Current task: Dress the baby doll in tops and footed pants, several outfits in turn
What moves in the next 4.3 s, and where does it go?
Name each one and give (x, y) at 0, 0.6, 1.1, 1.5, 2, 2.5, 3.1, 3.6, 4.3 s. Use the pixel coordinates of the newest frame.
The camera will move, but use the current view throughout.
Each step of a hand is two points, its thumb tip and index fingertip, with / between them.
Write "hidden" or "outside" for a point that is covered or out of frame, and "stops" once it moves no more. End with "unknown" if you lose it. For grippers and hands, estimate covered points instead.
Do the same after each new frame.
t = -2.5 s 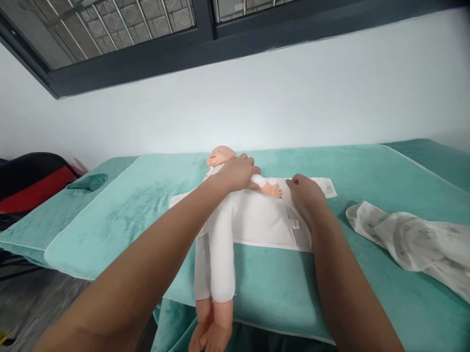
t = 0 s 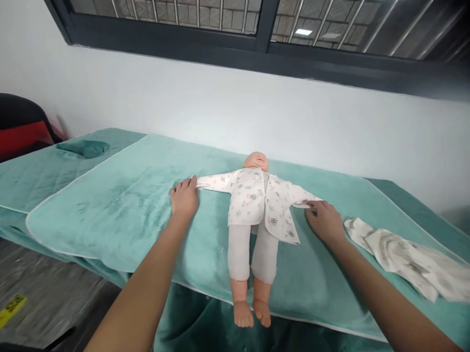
baby doll: (253, 217) (253, 217) (253, 217) (253, 217) (257, 208) (258, 190) (260, 189) stops
white printed baby top: (257, 198) (257, 199) (258, 196) (262, 199) (260, 188) (259, 174) stops
white printed baby pants: (408, 258) (408, 258) (416, 254) (395, 254) (343, 230) (343, 230) (335, 234) (380, 245) (334, 292)
left hand: (194, 189)/(196, 177) (189, 191)/(193, 181) (190, 190)/(194, 181) (227, 200)/(225, 193) (255, 204)/(247, 187) (251, 184)/(248, 178) (279, 219)/(284, 206) (420, 202)/(377, 184) (360, 205)/(329, 189)
right hand: (309, 208)/(306, 204) (263, 176)/(259, 173) (366, 246)/(370, 233) (369, 236)/(365, 234) (281, 194)/(275, 198) (282, 184)/(279, 183) (363, 229)/(365, 228) (428, 225)/(384, 205) (402, 225)/(328, 228)

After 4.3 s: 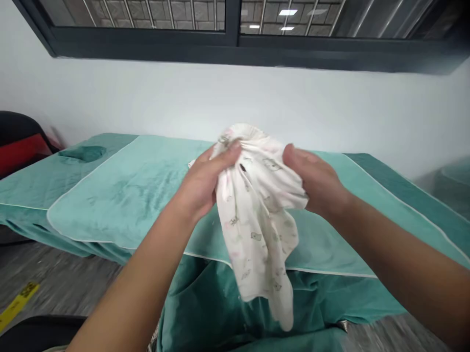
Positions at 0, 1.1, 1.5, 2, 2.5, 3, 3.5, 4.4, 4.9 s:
white printed baby pants: (256, 210) (244, 209) (256, 229) (246, 262) (242, 228) (245, 211) (245, 200) (243, 200) (238, 201)
left hand: (252, 152)/(255, 151) (247, 181)/(246, 170) (252, 230)/(255, 217) (246, 256)/(250, 247) (259, 209)/(255, 210) (257, 195)/(257, 193) (249, 182)/(254, 179) (251, 174)/(251, 175) (241, 163)/(241, 164)
right hand: (274, 160)/(255, 176) (255, 193)/(240, 197) (264, 190)/(248, 198) (263, 239)/(246, 241) (258, 211)/(253, 208) (266, 199)/(263, 199) (268, 195)/(264, 190) (252, 179)/(252, 179) (241, 189)/(236, 185)

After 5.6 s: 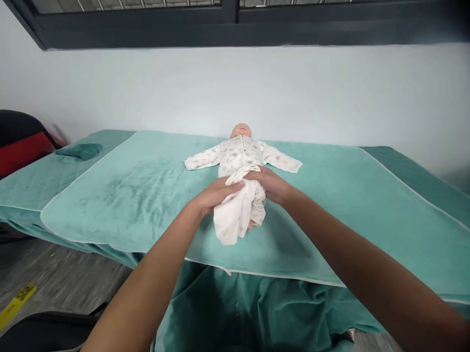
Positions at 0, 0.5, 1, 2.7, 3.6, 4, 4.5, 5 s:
baby doll: (242, 161) (242, 161) (238, 171) (239, 166) stops
white printed baby top: (242, 153) (242, 153) (242, 153) (242, 153) (242, 153) (242, 153) (241, 151) (270, 159)
white printed baby pants: (239, 205) (241, 210) (236, 226) (233, 206) (235, 199) (235, 196) stops
left hand: (247, 183)/(247, 182) (235, 181)/(236, 182) (220, 229)/(217, 224) (215, 174)/(219, 184) (219, 187)/(221, 185) (211, 184)/(212, 176) (234, 174)/(234, 168) (196, 169)/(193, 167)
right hand: (242, 177)/(236, 170) (237, 195)/(231, 189) (231, 209)/(237, 207) unknown

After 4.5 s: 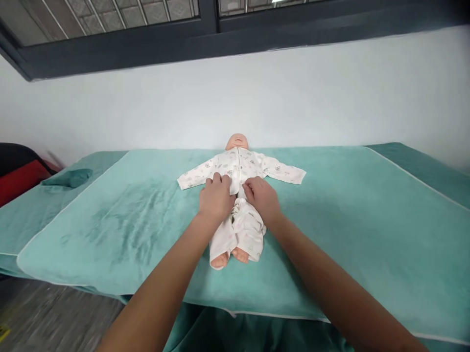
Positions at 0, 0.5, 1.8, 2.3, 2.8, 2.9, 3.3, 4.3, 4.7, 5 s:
white printed baby top: (238, 166) (271, 172) (186, 172) stops
white printed baby pants: (239, 229) (239, 229) (235, 232) (236, 231) (234, 230) (234, 230) (233, 224) (235, 211) stops
left hand: (231, 195)/(230, 187) (189, 192)/(185, 189) (208, 223)/(208, 221) (210, 221)/(213, 218) (208, 218)/(206, 217) (208, 217)/(206, 216) (209, 200)/(205, 203) (216, 180)/(210, 184) (215, 179)/(212, 178) (217, 187)/(218, 184)
right hand: (245, 185)/(245, 190) (283, 184)/(285, 181) (255, 217)/(262, 219) (255, 214)/(261, 216) (253, 217)/(261, 219) (253, 216)/(261, 218) (253, 203)/(261, 207) (244, 165)/(250, 165) (242, 162)/(250, 163) unknown

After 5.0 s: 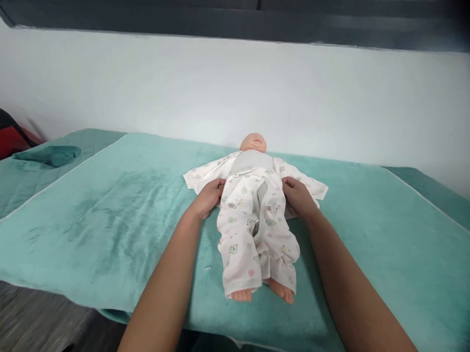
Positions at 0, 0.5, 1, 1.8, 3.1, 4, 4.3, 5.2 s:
left hand: (235, 192)/(235, 187) (235, 198)/(237, 190) (240, 191)/(233, 190) (229, 180)/(230, 178) (241, 164)/(233, 171) (228, 162)/(230, 160) (227, 167)/(232, 168) (228, 188)/(233, 182)

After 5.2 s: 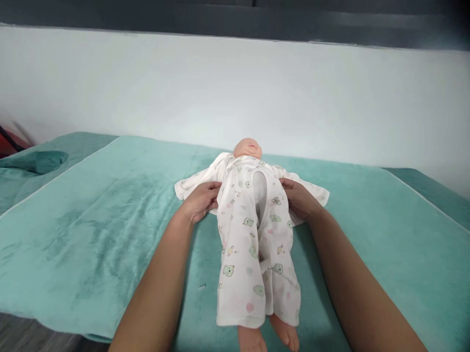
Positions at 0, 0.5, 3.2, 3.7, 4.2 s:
right hand: (272, 194)/(270, 187) (270, 190)/(269, 186) (266, 190)/(264, 187) (266, 182)/(265, 186) (273, 184)/(271, 186)

